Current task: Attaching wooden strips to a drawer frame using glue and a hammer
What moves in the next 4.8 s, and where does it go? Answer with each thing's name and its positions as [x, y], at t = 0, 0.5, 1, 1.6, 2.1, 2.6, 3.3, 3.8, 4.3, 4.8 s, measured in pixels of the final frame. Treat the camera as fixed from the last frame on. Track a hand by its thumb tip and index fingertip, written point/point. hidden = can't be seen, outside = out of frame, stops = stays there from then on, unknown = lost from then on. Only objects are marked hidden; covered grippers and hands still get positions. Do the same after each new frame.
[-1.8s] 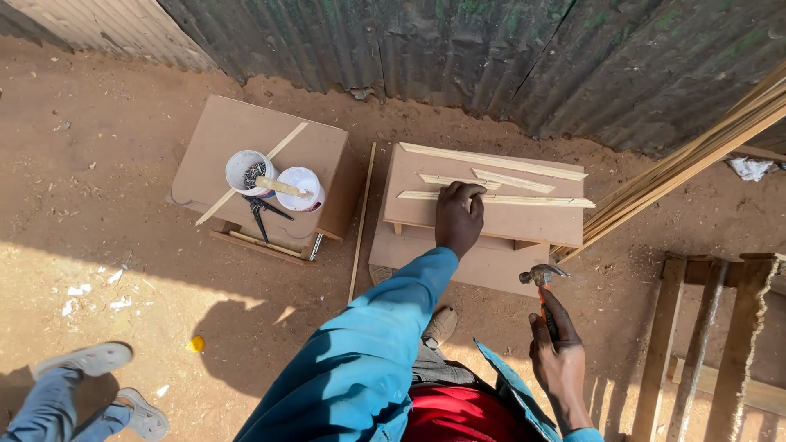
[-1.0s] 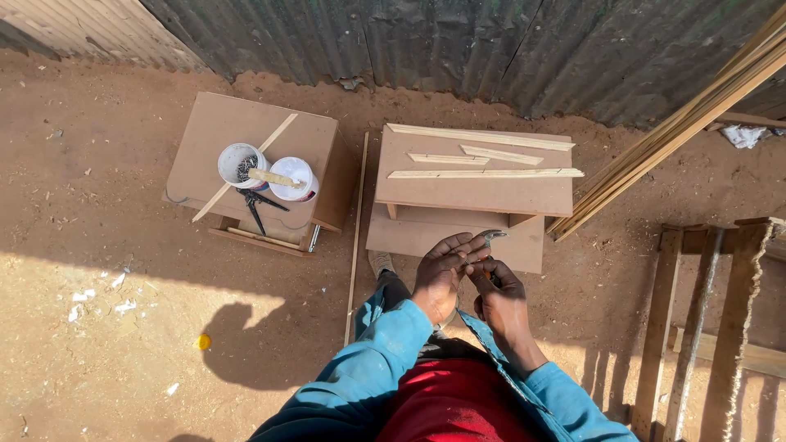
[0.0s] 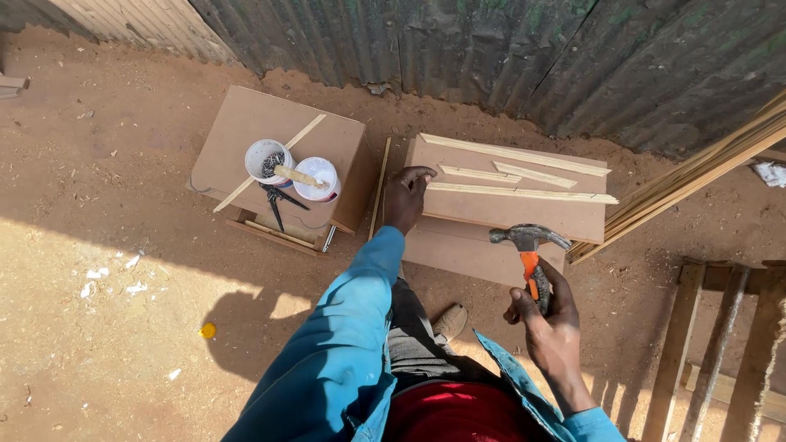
claw hammer with orange and black handle: [531, 263] [510, 247] [501, 245] [473, 198] [449, 171] [452, 189] [555, 291] [565, 311] [574, 307] [570, 285]
short mitred wooden strip: [534, 174] [534, 174] [534, 174] [534, 174] [534, 174] [534, 174] [532, 169] [537, 172] [476, 157] [476, 157]
left hand: [426, 177]/[436, 176] [429, 182]/[439, 181] [430, 185]/[440, 184] [432, 183]/[441, 186] [435, 185]/[442, 190] [433, 185]/[439, 189] [496, 167]/[500, 172] [493, 186]/[494, 189] [481, 167]/[490, 160] [395, 173]/[394, 159]
right hand: [517, 291]/[535, 262] [511, 276]/[513, 271] [502, 274]/[507, 265] [475, 230]/[489, 191] [456, 204]/[454, 171] [456, 222]/[458, 186] [547, 315]/[562, 289] [557, 335]/[570, 311] [565, 334]/[578, 310] [552, 315]/[584, 289]

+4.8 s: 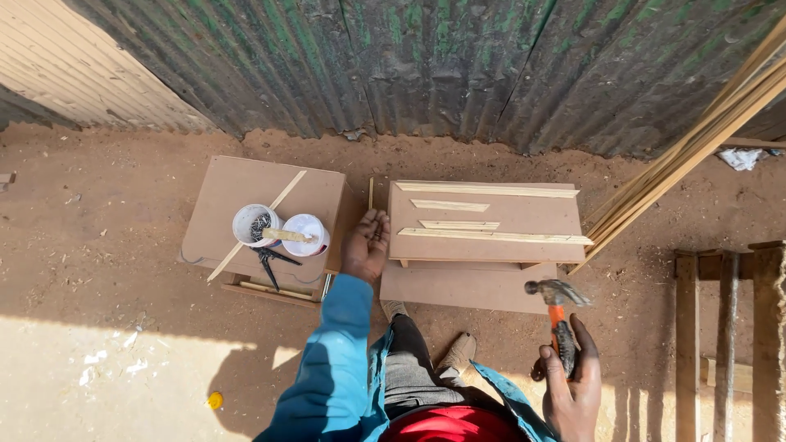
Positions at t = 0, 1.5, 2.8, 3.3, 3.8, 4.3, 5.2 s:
claw hammer with orange and black handle: [558, 317] [474, 254] [497, 251] [502, 264] stops
left hand: [376, 226]/[374, 212] [436, 268]/[447, 263] [419, 204]/[431, 204] stops
right hand: [546, 350]/[572, 319] [449, 269]/[449, 272] [495, 269]/[496, 265] [500, 282]/[502, 278] stops

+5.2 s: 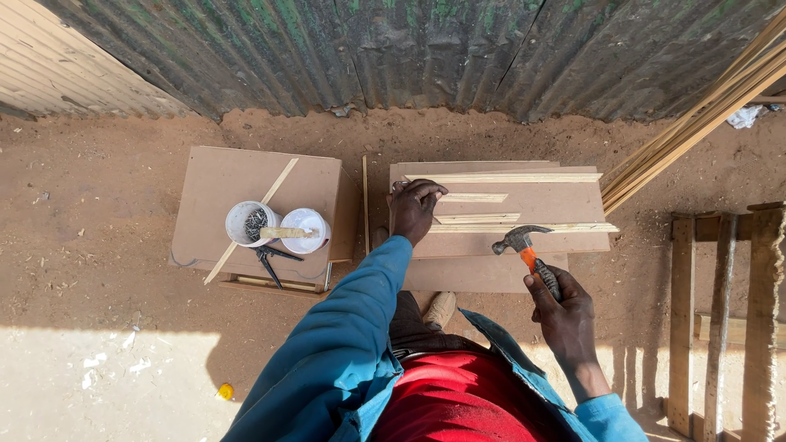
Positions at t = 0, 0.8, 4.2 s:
claw hammer with orange and black handle: [529, 258] [456, 203] [570, 319]
left hand: [434, 195]/[445, 195] [434, 193]/[442, 195] [264, 209]/[266, 204]
right hand: [530, 278]/[528, 274] [461, 232]/[456, 200] [571, 311]/[575, 316]

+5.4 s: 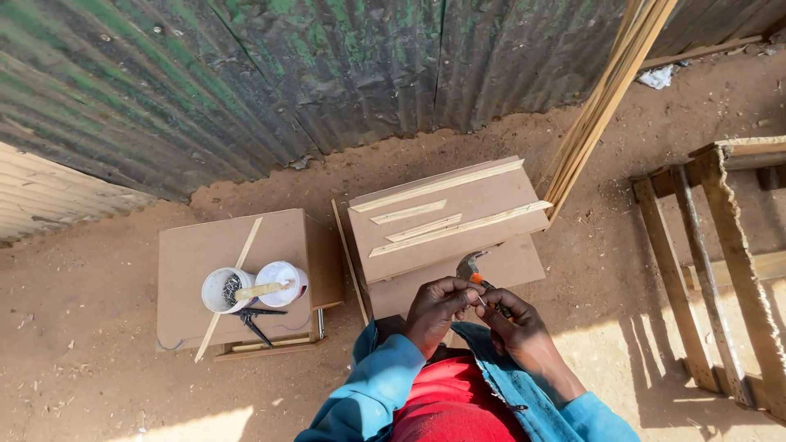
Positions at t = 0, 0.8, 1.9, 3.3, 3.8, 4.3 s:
claw hammer with orange and black handle: [476, 279] [486, 292] [495, 247] [457, 196] [442, 205] [445, 201]
left hand: [474, 294]/[481, 290] [461, 309]/[473, 308] [424, 198]/[436, 198] [428, 200]/[434, 200] [427, 205]/[435, 205] [429, 206]/[437, 208]
right hand: [478, 309]/[476, 312] [482, 310]/[485, 324] [504, 284]/[506, 247] [460, 227]/[463, 189] [446, 231]/[442, 201] [448, 227]/[446, 196]

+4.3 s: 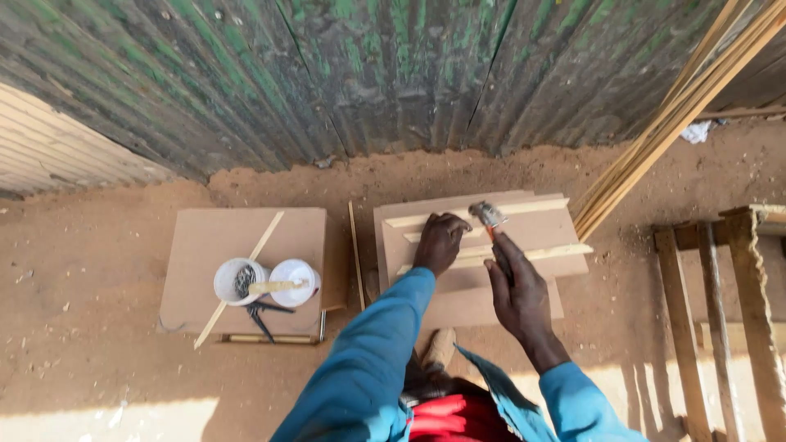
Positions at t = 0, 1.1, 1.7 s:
claw hammer with orange and black handle: [494, 233] [551, 318] [522, 307]
left hand: [461, 228]/[468, 231] [355, 251]/[351, 233] [409, 298]/[410, 280]
right hand: [492, 260]/[496, 228] [544, 342]/[553, 312] [491, 322]/[488, 327]

